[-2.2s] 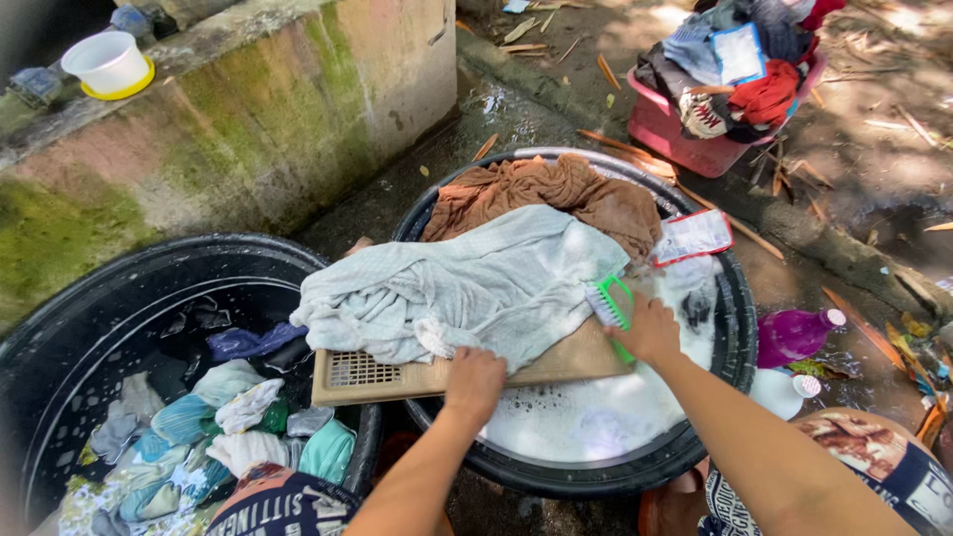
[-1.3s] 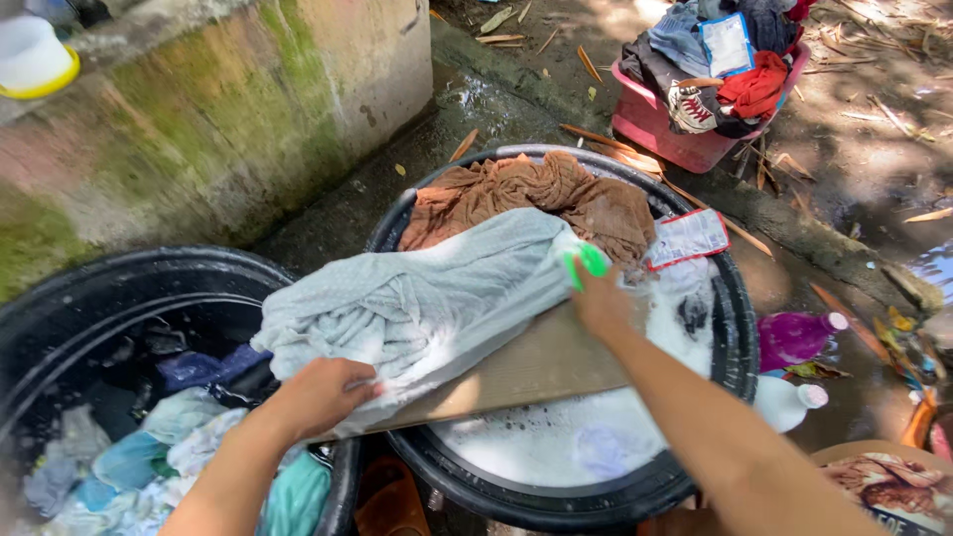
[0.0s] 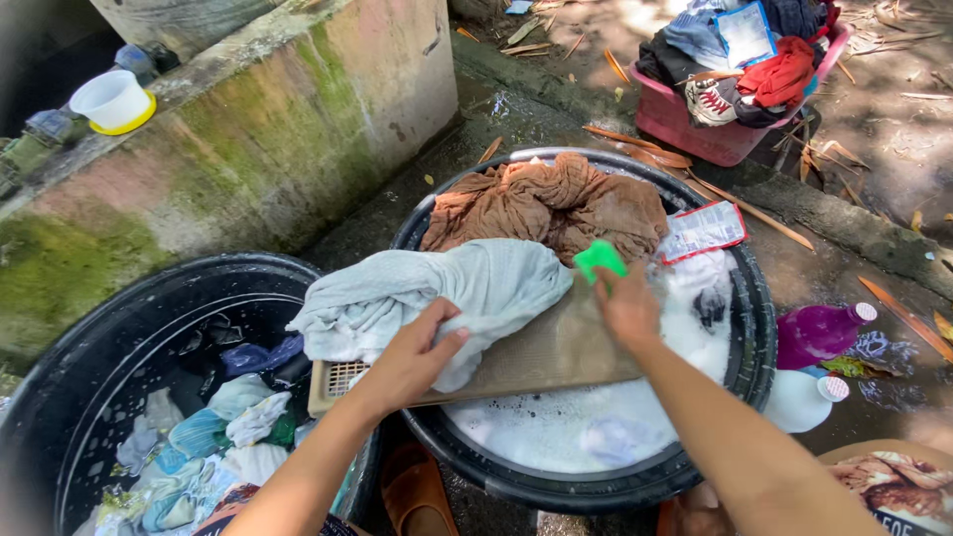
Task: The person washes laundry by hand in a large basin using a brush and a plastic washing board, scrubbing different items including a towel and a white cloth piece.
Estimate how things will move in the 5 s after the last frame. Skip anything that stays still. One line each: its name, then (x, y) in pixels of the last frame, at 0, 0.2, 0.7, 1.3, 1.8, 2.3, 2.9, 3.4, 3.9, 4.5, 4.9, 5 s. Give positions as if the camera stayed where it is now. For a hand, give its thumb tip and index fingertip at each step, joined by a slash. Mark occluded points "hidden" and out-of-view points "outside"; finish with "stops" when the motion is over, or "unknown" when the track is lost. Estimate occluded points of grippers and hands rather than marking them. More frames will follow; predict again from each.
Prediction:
pale blue towel: (432, 301) (419, 304) (416, 315) (409, 313) (435, 328) (424, 320) (466, 301) (419, 317) (442, 322) (509, 303) (428, 323) (415, 319)
green scrub brush: (600, 264) (585, 270) (578, 260) (606, 313) (634, 365) stops
left hand: (468, 337)/(463, 326) (448, 376)/(438, 348) (423, 390)/(432, 373) (533, 309)/(517, 286) (532, 262)/(553, 272) (526, 277)/(544, 280) (538, 276)/(536, 270) (517, 264)/(527, 265) (551, 253)/(522, 254) (495, 238)/(528, 241) (534, 272)/(549, 271) (521, 268)/(538, 266)
right hand: (594, 292)/(593, 279) (564, 301)/(571, 263) (580, 292)/(585, 259) (518, 326)/(501, 286) (556, 238)/(535, 263) (517, 308)/(526, 306) (620, 200)/(618, 209) (495, 281)/(522, 293) (548, 265)/(555, 223) (578, 211)/(578, 206) (522, 261)/(530, 272) (505, 273)/(512, 282)

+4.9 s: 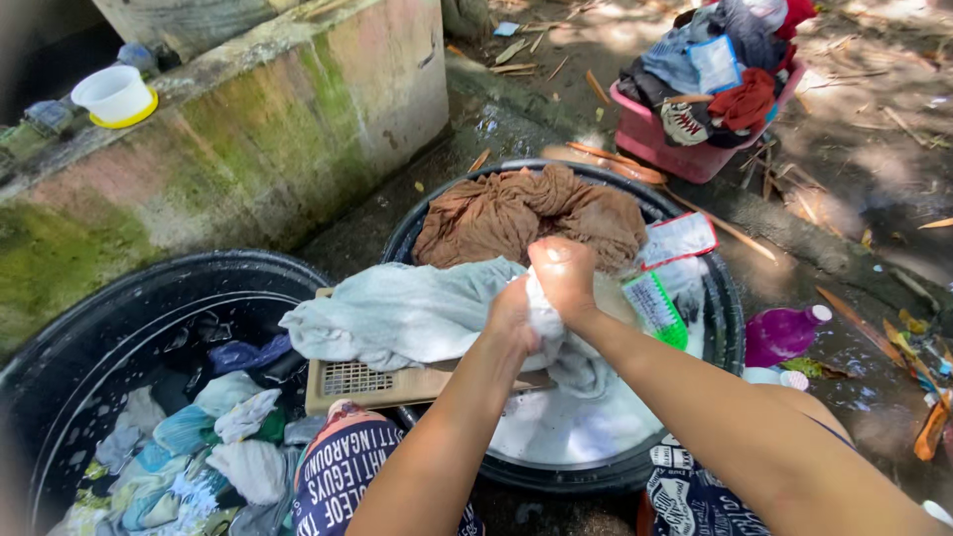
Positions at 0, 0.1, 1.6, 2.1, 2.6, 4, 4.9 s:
pale blue towel: (432, 314) (420, 309) (454, 313) (544, 290) (463, 319) (487, 302) (483, 323)
left hand: (534, 269)/(548, 268) (522, 264)/(539, 263) (522, 287)/(539, 289) (513, 268)/(519, 271) (503, 275)/(524, 274) (512, 268)/(536, 277) (529, 447)/(531, 420)
right hand: (525, 256)/(533, 266) (511, 265)/(517, 274) (500, 325)/(508, 330) (624, 210)/(612, 207) (483, 347)/(487, 339) (474, 368)/(480, 357) (571, 448)/(554, 415)

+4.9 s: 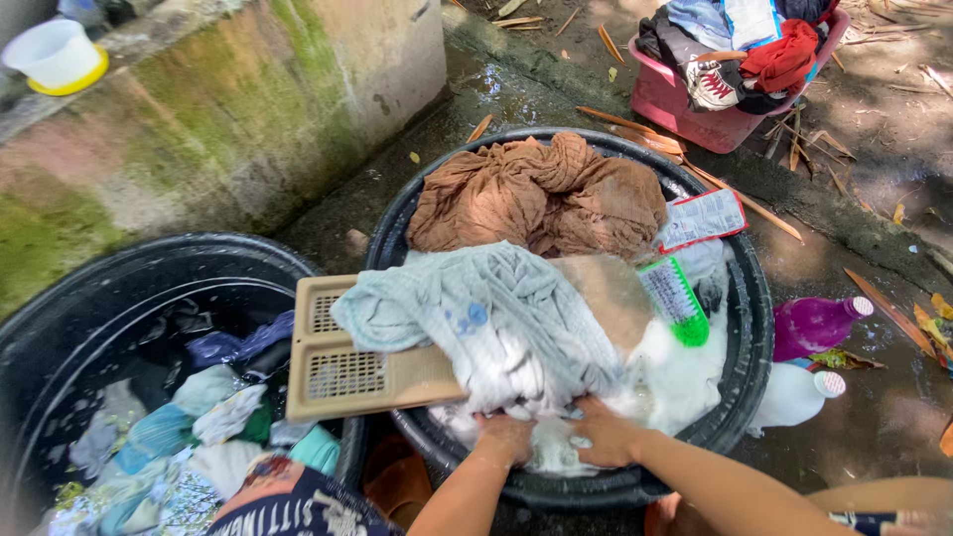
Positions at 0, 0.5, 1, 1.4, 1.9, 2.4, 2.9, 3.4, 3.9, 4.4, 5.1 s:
pale blue towel: (484, 320) (477, 321) (508, 340) (522, 326) (455, 311) (532, 337) (442, 309) (456, 309) (555, 292) (468, 306) (498, 293)
left hand: (532, 451)/(534, 421) (535, 440)/(521, 431) (529, 319)/(517, 339) (480, 226)/(536, 234) (548, 251)/(561, 265) (524, 238)/(517, 240) (535, 230)/(554, 237) (543, 242)/(556, 248) (534, 259)/(528, 265) (521, 252)/(530, 262) (510, 217)/(503, 218)
right hand: (576, 453)/(558, 418) (586, 463)/(578, 442) (631, 341)/(618, 317) (601, 215)/(586, 220) (527, 258)/(526, 264) (572, 236)/(563, 235) (513, 266)/(519, 266) (517, 249)/(531, 264) (632, 175)/(616, 182) (537, 238)/(536, 263) (535, 316)/(544, 284)

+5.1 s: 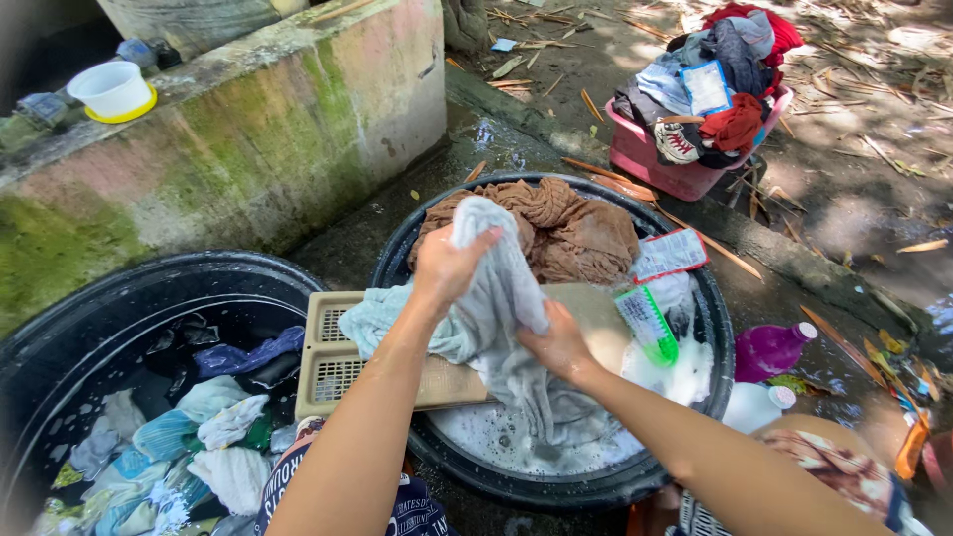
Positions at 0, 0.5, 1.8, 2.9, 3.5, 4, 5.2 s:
pale blue towel: (488, 310) (526, 317) (511, 310) (494, 336) (478, 315) (502, 317) (572, 256)
left hand: (501, 240)/(494, 242) (542, 251)/(540, 236) (502, 233)/(495, 219) (501, 257)/(503, 240) (558, 310)/(494, 270) (550, 321)/(556, 298) (466, 244)/(428, 234)
right hand: (522, 332)/(529, 304) (547, 253)/(544, 255) (565, 313)/(565, 306) (499, 270)/(509, 220) (523, 250)/(523, 239) (523, 267)/(517, 273) (808, 154)/(791, 189)

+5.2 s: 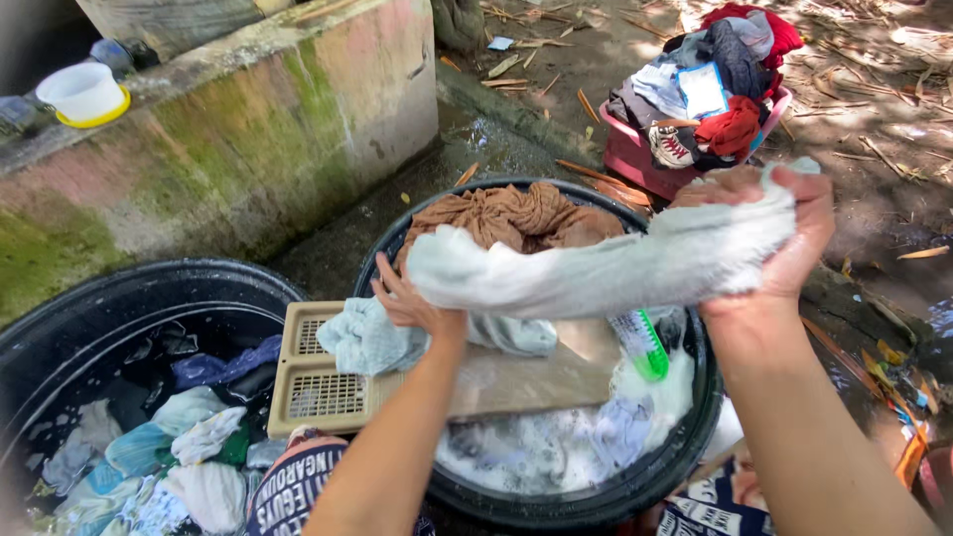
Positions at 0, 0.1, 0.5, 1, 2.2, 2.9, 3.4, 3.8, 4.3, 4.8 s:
pale blue towel: (551, 278) (529, 268) (470, 295) (509, 291) (521, 311) (515, 326) (507, 327) (524, 335) (510, 340) (548, 279)
left hand: (447, 263)/(408, 253) (446, 244)/(423, 227) (453, 219)/(447, 204) (495, 270)/(458, 217) (486, 311)/(481, 248) (515, 324)/(517, 312) (508, 327)/(519, 309) (502, 303)/(524, 273) (531, 343)/(531, 333) (500, 312)/(503, 279)
right hand: (784, 178)/(768, 214) (734, 190)/(719, 201) (554, 284)/(587, 226) (545, 286)/(534, 267) (547, 307)/(538, 289) (534, 326)/(514, 279) (530, 308)/(524, 274) (535, 365)/(510, 324) (534, 319)/(526, 303) (565, 238)/(582, 217)

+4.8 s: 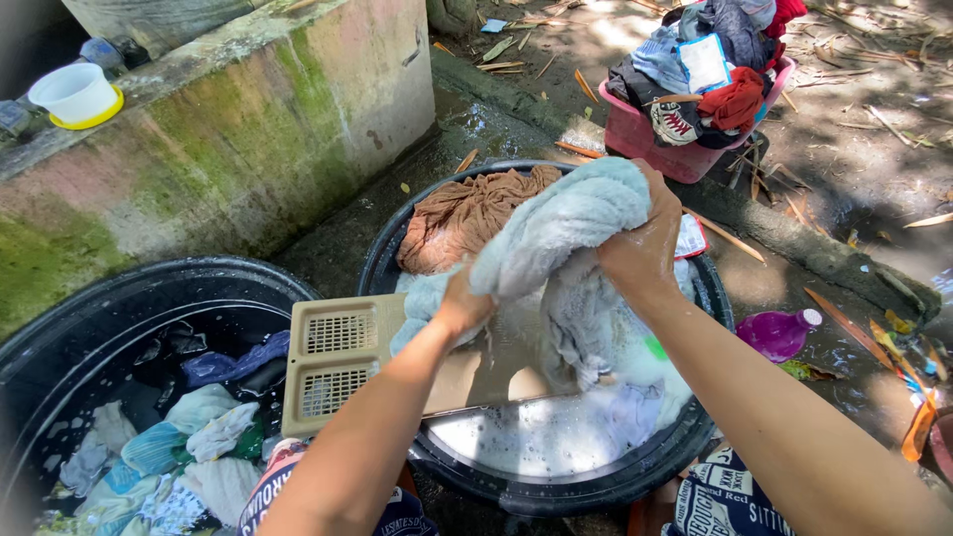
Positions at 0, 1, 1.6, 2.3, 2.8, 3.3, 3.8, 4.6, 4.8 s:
pale blue towel: (558, 250) (519, 264) (560, 298) (479, 228) (472, 227) (497, 256) (490, 289) (478, 238) (465, 235)
left hand: (508, 286)/(511, 252) (548, 285)/(515, 254) (560, 337)/(574, 289) (520, 246)/(516, 215) (494, 264)/(514, 241) (428, 212)/(448, 209) (472, 233)/(477, 237) (497, 240)/(476, 200) (478, 235)/(465, 194)
right hand: (577, 207)/(595, 183) (531, 262)/(530, 205) (577, 226)/(553, 205) (553, 268)/(513, 271) (549, 245)/(504, 232) (599, 200)/(561, 194) (514, 307)/(501, 288) (482, 364)/(480, 335) (480, 369)/(482, 335)

